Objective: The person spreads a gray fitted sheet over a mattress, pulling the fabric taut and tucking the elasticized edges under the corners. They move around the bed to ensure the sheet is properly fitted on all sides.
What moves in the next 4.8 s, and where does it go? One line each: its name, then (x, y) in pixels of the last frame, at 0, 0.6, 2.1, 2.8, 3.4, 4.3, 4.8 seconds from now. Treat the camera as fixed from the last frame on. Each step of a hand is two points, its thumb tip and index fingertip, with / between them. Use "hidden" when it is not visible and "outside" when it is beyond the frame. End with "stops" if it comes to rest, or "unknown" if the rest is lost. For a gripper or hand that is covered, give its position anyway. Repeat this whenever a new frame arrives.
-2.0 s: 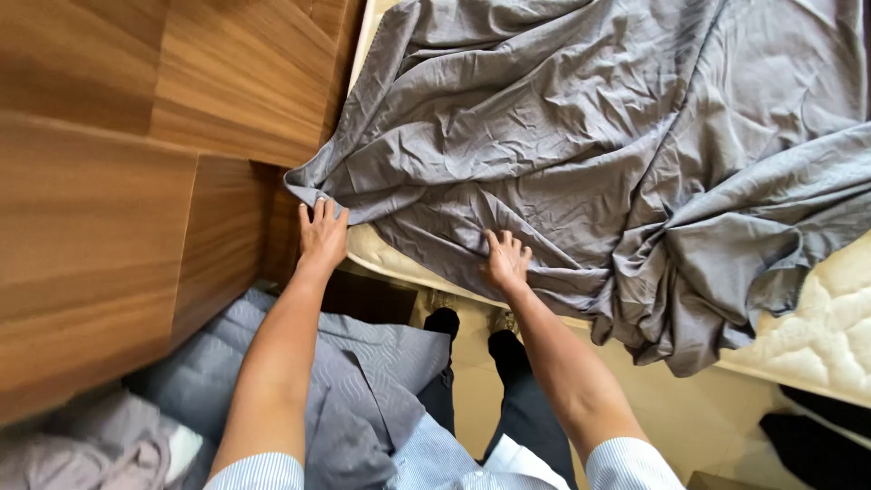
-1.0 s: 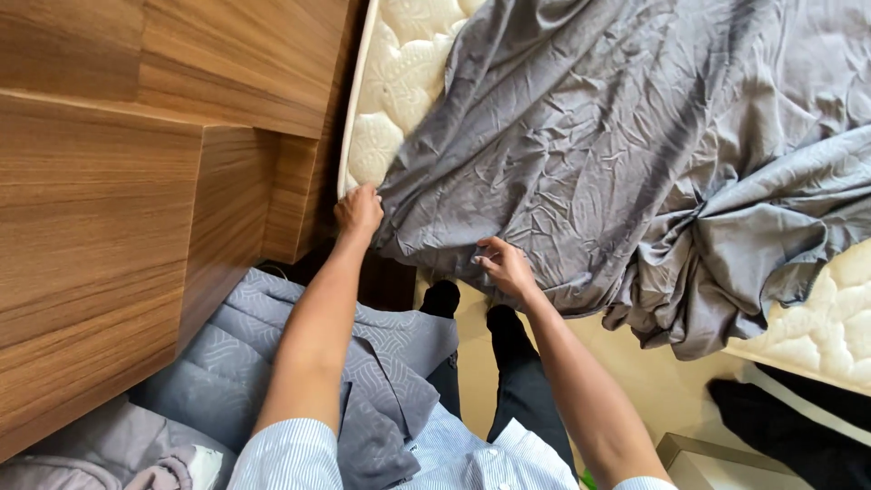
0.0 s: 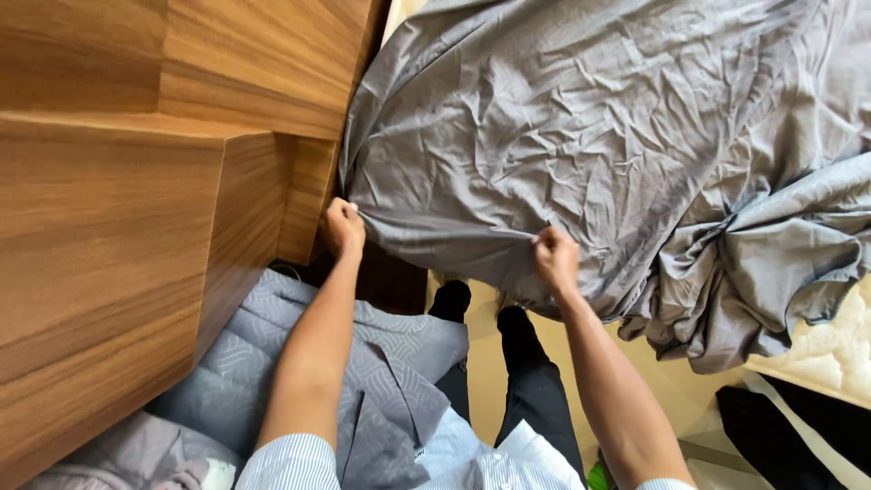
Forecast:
gray fitted sheet: (640, 150) (638, 158) (610, 147) (592, 99) (599, 121) (605, 109) (596, 102)
left hand: (352, 199)/(348, 204) (363, 220)/(360, 232) (366, 220)/(358, 217) (365, 222)/(357, 214) (368, 206)/(355, 188) (372, 219)/(358, 222) (370, 195)/(362, 190)
right hand: (542, 240)/(538, 238) (534, 207)/(554, 190) (469, 137)/(475, 107) outside (459, 190)/(459, 163) (437, 110)/(450, 83) (410, 45)/(412, 6)

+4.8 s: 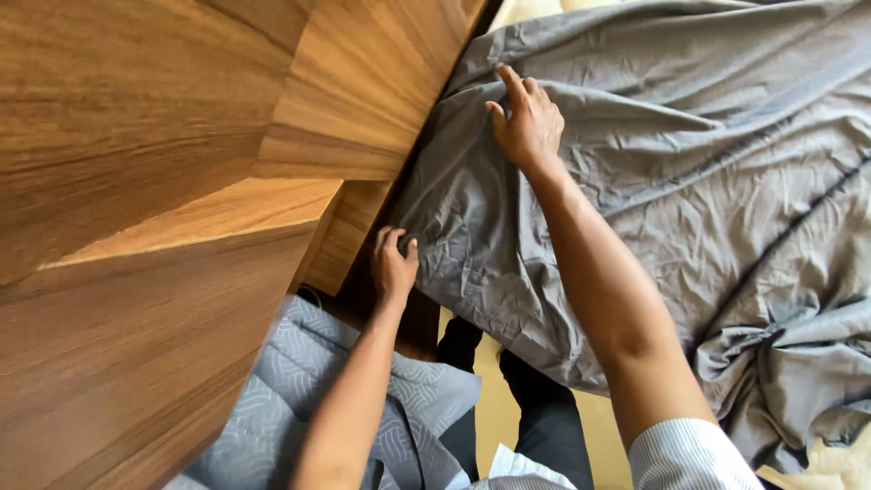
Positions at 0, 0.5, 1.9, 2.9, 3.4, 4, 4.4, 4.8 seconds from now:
gray fitted sheet: (674, 204) (666, 198) (707, 224) (699, 158) (802, 153) (738, 204) (693, 212) (729, 245)
left hand: (411, 237)/(403, 230) (398, 245)/(388, 229) (447, 244)/(436, 206) (487, 213)/(480, 169) (455, 224)/(445, 186) (394, 271)/(397, 265) (381, 270)/(377, 267) (387, 242)/(387, 238)
right hand: (490, 104)/(503, 67) (476, 169)/(474, 132) (526, 226)/(519, 233) (535, 17)/outside (494, 215)/(503, 172) (493, 251)/(501, 235) (466, 322)/(464, 297) (505, 370)/(484, 357)

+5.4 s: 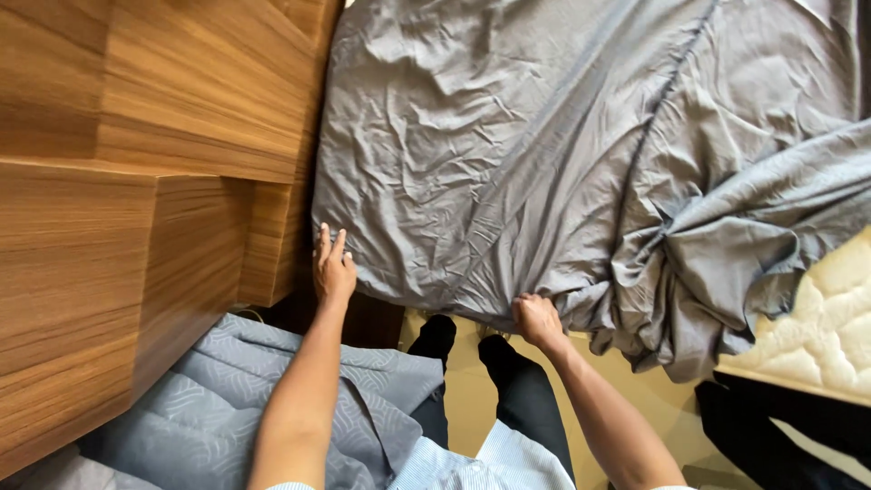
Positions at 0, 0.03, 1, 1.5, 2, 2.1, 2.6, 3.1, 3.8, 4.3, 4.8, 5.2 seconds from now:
gray fitted sheet: (606, 150) (605, 151) (651, 148) (666, 151) (740, 146) (740, 146) (740, 146) (740, 146) (731, 135) (849, 167) outside outside
left hand: (348, 253)/(344, 230) (348, 253)/(343, 230) (384, 260)/(366, 228) (478, 290)/(478, 253) (530, 325)/(534, 289) (544, 325)/(550, 289) (542, 342)/(548, 304) (560, 341)/(566, 303) (644, 369)/(636, 335) (743, 351)/(735, 325) outside outside
right hand: (519, 307)/(517, 307) (523, 315)/(520, 315) (608, 353)/(604, 345) (595, 334)/(604, 315) (615, 381)/(629, 353) (629, 378)/(644, 350) (658, 374)/(678, 350) (694, 377)/(717, 353) (714, 321)/(727, 301) (809, 368)/(819, 366) outside outside

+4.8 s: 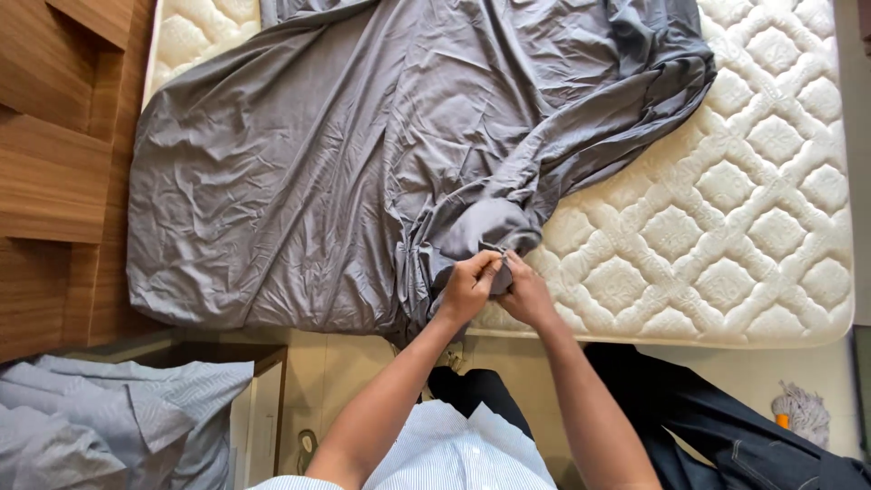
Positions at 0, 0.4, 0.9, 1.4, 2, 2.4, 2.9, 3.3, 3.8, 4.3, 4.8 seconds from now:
gray fitted sheet: (401, 136) (426, 137) (454, 151) (438, 133) (448, 106) (498, 81) (527, 65) (539, 41) (543, 21) outside outside
left hand: (494, 260)/(496, 255) (501, 277)/(499, 258) (549, 271)/(550, 267) (524, 276)/(526, 272) (536, 214)/(526, 195) (601, 154)/(590, 128) (645, 121)/(639, 77) (637, 132)/(628, 96) (662, 67)/(670, 24) (694, 43)/(693, 30) (673, 94)/(669, 64)
right hand: (485, 294)/(490, 264) (521, 279)/(517, 260) (569, 288)/(570, 267) (562, 278)/(562, 263) (626, 177)/(622, 145) (653, 130)/(652, 92) (682, 101)/(683, 73) (673, 141)/(674, 104) (668, 142)/(669, 106) (690, 94)/(698, 89) (780, 103)/(781, 99)

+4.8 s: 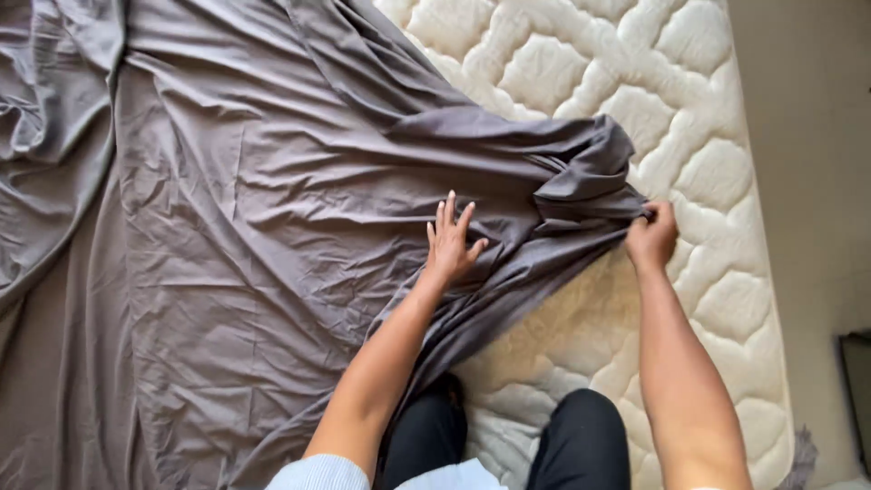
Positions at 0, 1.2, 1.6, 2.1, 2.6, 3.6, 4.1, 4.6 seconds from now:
gray fitted sheet: (245, 225) (335, 240) (310, 207) (320, 192) (401, 219) (419, 189) (362, 157) (364, 164)
left hand: (486, 247)/(471, 207) (540, 212)/(534, 175) (461, 107)/(448, 114) (636, 52)/(608, 32) (612, 171)/(590, 148) (589, 147)/(560, 107) (533, 93)/(500, 56) (529, 102)/(510, 70)
right hand: (641, 216)/(644, 207) (621, 218)/(619, 169) (620, 216)/(616, 168) (616, 224)/(614, 178) (612, 121)/(586, 100) (649, 98)/(618, 61) (652, 93)/(620, 63) (598, 4)/outside

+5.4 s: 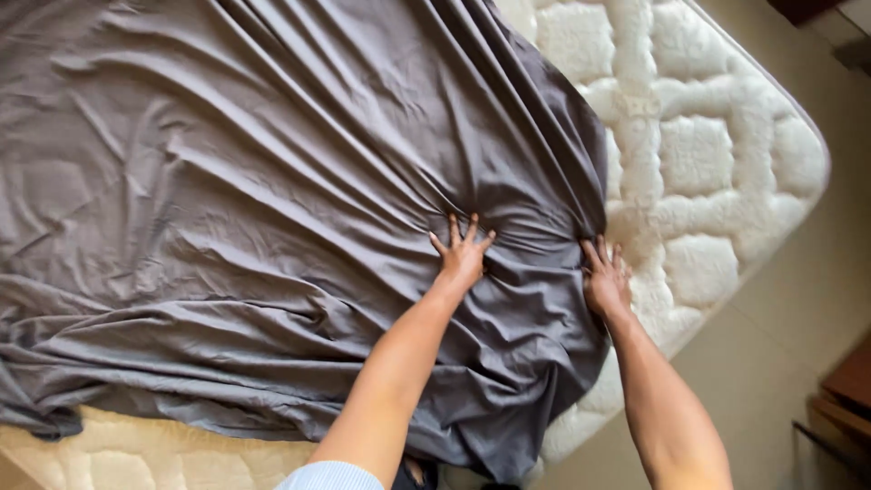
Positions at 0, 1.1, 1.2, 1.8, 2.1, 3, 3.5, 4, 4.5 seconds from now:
gray fitted sheet: (286, 211) (323, 209) (328, 217) (338, 230) (374, 251) (420, 235) stops
left hand: (477, 278)/(495, 242) (552, 307)/(552, 302) (549, 307)/(550, 302) (624, 309)/(624, 305) (664, 317)/(665, 325) (805, 195)/(767, 172) (838, 117)/(799, 92) outside outside
right hand: (585, 277)/(585, 246) (604, 241)/(602, 221) (603, 240)/(602, 224) (661, 276)/(651, 266) (642, 309)/(629, 310) outside outside outside outside

